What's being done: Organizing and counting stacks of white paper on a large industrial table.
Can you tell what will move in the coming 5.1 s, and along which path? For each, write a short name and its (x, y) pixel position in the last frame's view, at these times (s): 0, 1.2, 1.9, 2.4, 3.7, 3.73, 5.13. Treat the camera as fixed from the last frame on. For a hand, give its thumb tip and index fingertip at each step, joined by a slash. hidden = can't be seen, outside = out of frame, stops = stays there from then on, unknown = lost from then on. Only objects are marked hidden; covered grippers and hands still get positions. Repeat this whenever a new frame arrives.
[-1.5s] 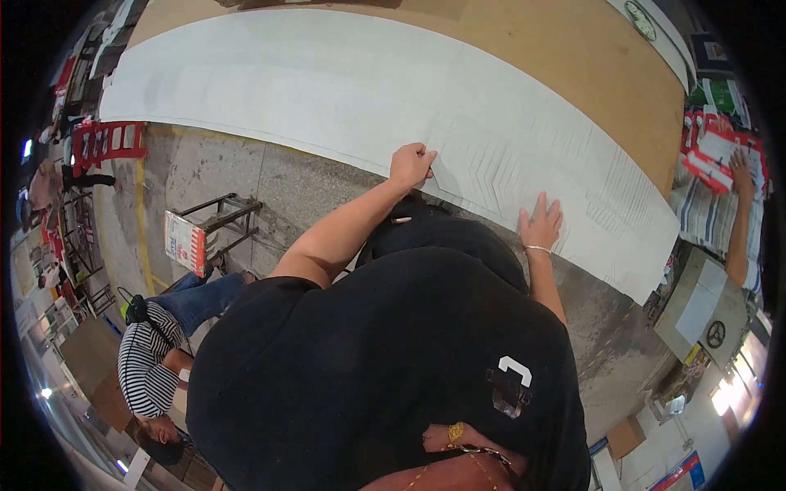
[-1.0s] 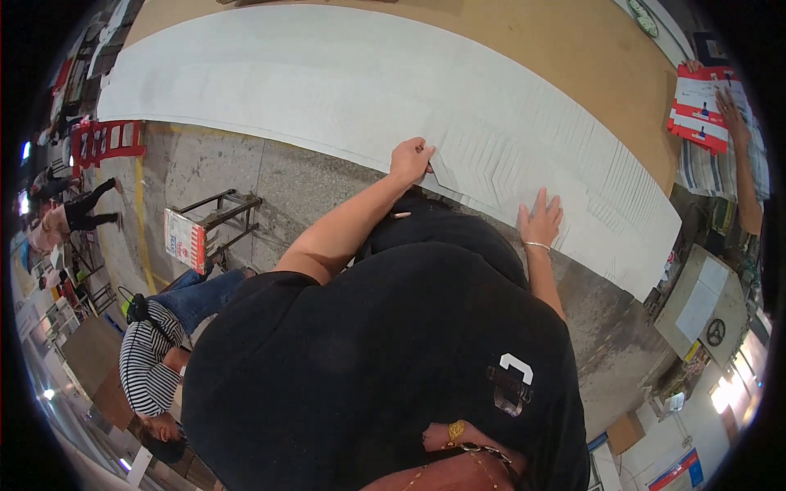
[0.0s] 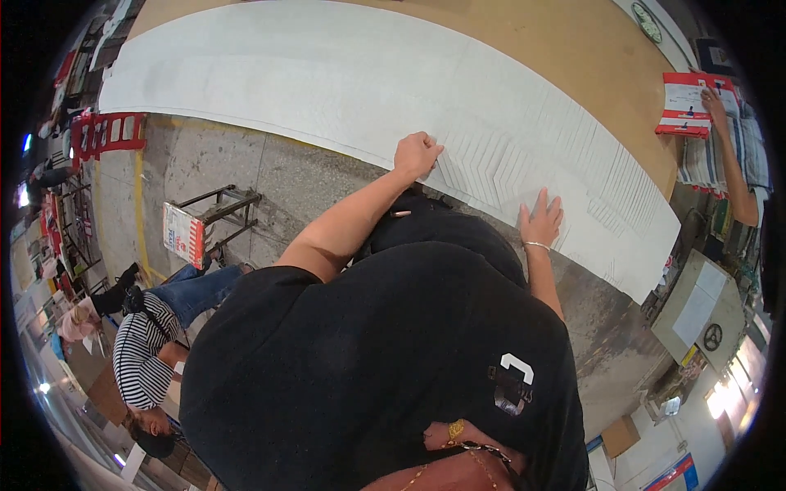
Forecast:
left hand: (441, 148)/(431, 152) (419, 140)/(409, 140) (419, 142)/(413, 146) (396, 135)/(385, 124) (401, 147)/(389, 131) (402, 150)/(391, 133) (409, 133)/(403, 128)

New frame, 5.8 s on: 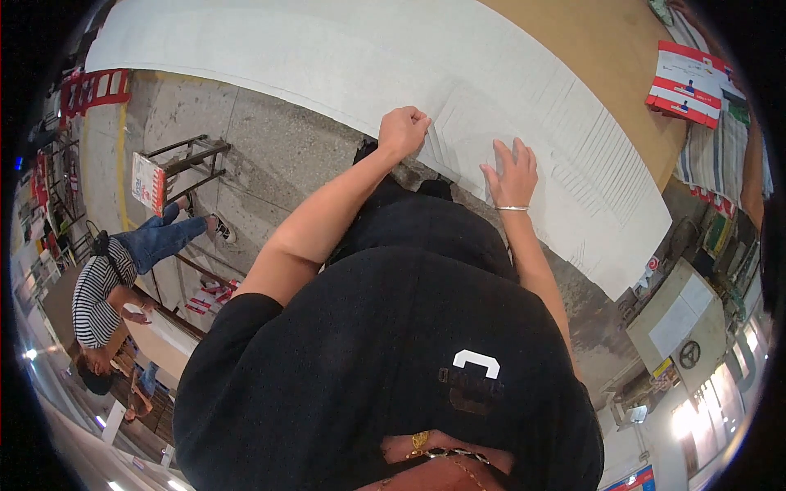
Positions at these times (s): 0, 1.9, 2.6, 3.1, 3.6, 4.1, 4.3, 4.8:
long fanned stack of white paper sheets: (375, 55) (367, 47) (374, 46) (371, 44) (381, 42) (396, 52) (388, 50) (370, 50)
left hand: (426, 120)/(421, 124) (435, 123)/(427, 120) (445, 128)/(434, 120) (454, 131)/(444, 123) (449, 126)/(442, 120) (462, 156)/(468, 147) (467, 166)/(483, 151) (468, 166)/(483, 147)

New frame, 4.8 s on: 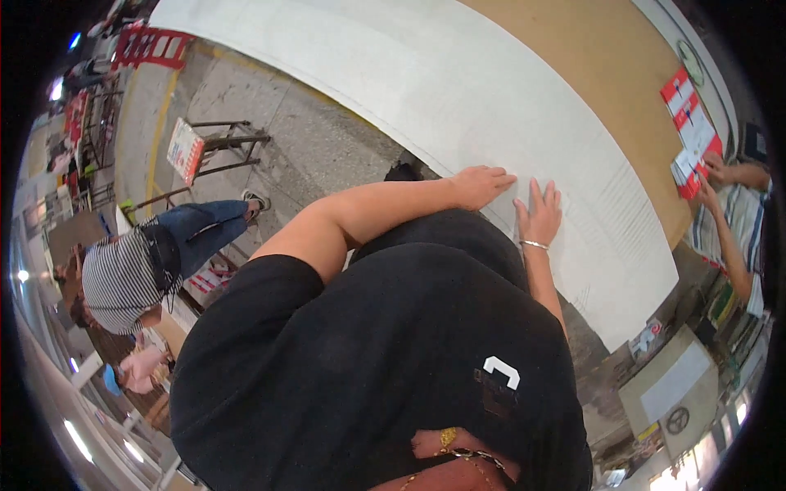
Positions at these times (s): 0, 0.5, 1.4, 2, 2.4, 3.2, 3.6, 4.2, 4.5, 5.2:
long fanned stack of white paper sheets: (424, 74) (424, 67) (370, 47) (379, 46) (465, 93) (480, 113) (485, 113) (482, 118) (489, 124) (500, 142)
left hand: (493, 196)/(510, 181) (494, 198)/(512, 183) (350, 93)/(337, 108) (348, 101)/(354, 102) (401, 143)/(425, 152) (488, 198)/(511, 193) (515, 216)/(526, 207) (497, 192)/(476, 196) (509, 193)/(487, 195) (513, 212)/(495, 211)
right hand: (518, 202)/(535, 178) (520, 200)/(537, 177) (409, 60)/(415, 46) (423, 47)/(438, 31) (597, 130)/(612, 125) (623, 144)/(626, 144) (634, 161)/(636, 155) (546, 163)/(555, 149) (555, 175)/(561, 168) (564, 199)/(574, 193)

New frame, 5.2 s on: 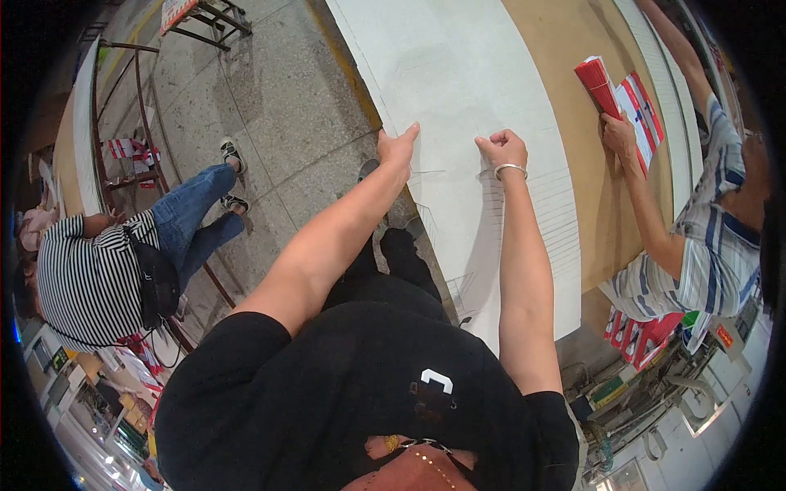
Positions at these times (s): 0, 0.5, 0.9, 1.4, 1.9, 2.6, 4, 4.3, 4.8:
long fanned stack of white paper sheets: (432, 55) (431, 56) (429, 52) (423, 48) (431, 45) (419, 4) (454, 62) (453, 70) (444, 47)
left hand: (417, 126)/(399, 125) (415, 130)/(399, 129) (414, 127)/(400, 127) (407, 117)/(385, 119) (403, 108)/(388, 110) (393, 100)/(407, 106) (419, 152)/(436, 161) (432, 173)/(448, 182) (390, 102)/(396, 110)
right hand: (478, 141)/(492, 143) (478, 148)/(493, 151) (477, 144)/(492, 148) (473, 127)/(485, 134) (473, 118)/(487, 123) (532, 113)/(548, 113) (572, 208)/(576, 204) (578, 236)/(579, 227) (565, 169)/(574, 162)

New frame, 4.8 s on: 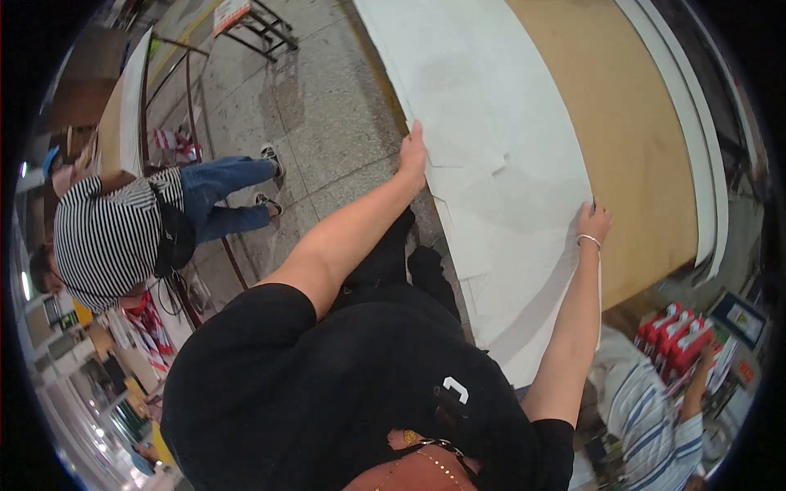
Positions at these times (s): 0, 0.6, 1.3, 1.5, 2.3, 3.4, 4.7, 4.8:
long fanned stack of white paper sheets: (473, 74) (479, 66) (485, 73) (481, 70) (461, 54) (445, 16) (445, 53) (445, 53)
left hand: (418, 125)/(424, 133) (407, 82)/(393, 93) (402, 42)/(383, 57) (398, 29)/(376, 44) outside/(355, 12) outside (348, 12)/(347, 33) (360, 24)/(367, 39)
right hand: (587, 203)/(597, 196) (513, 97)/(519, 93) (461, 33)/(471, 37) (452, 22)/(463, 26) outside outside (473, 104)/(500, 102) (479, 126)/(504, 123)

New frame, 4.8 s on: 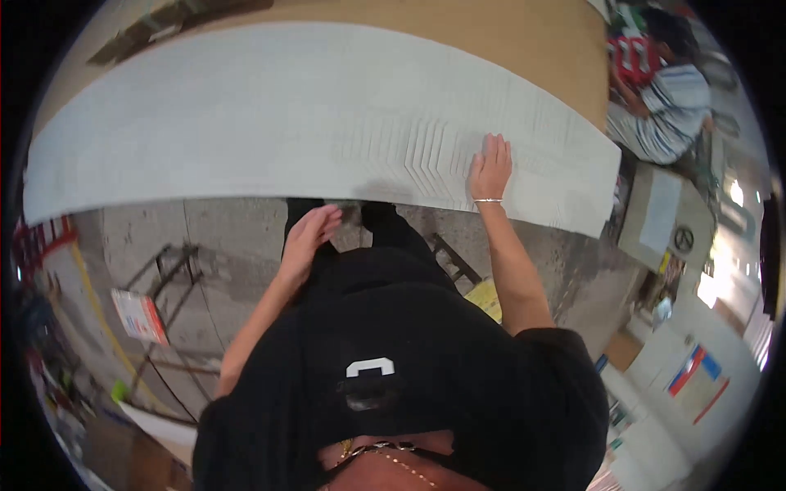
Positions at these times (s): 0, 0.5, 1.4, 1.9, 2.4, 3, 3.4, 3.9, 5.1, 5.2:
long fanned stack of white paper sheets: (313, 110) (313, 110) (253, 109) (277, 92) (243, 100) (242, 104) (238, 90) (242, 95) (260, 103) (261, 101)
left hand: (320, 213)/(334, 209) (460, 190)/(459, 177) (402, 180)/(404, 187) (359, 191)/(360, 201) (330, 165)/(355, 153) (332, 172)/(350, 165) (352, 172)/(362, 173) (354, 171)/(368, 168) (305, 168)/(308, 184) (307, 167)/(309, 188)
right hand: (478, 157)/(490, 137) (489, 168)/(498, 147) (438, 125)/(438, 116) (425, 125)/(429, 109) (399, 122)/(402, 111) (396, 108)/(397, 95) (462, 63)/(470, 48) (459, 57)/(462, 52) (351, 115)/(350, 102) (352, 114)/(350, 103)

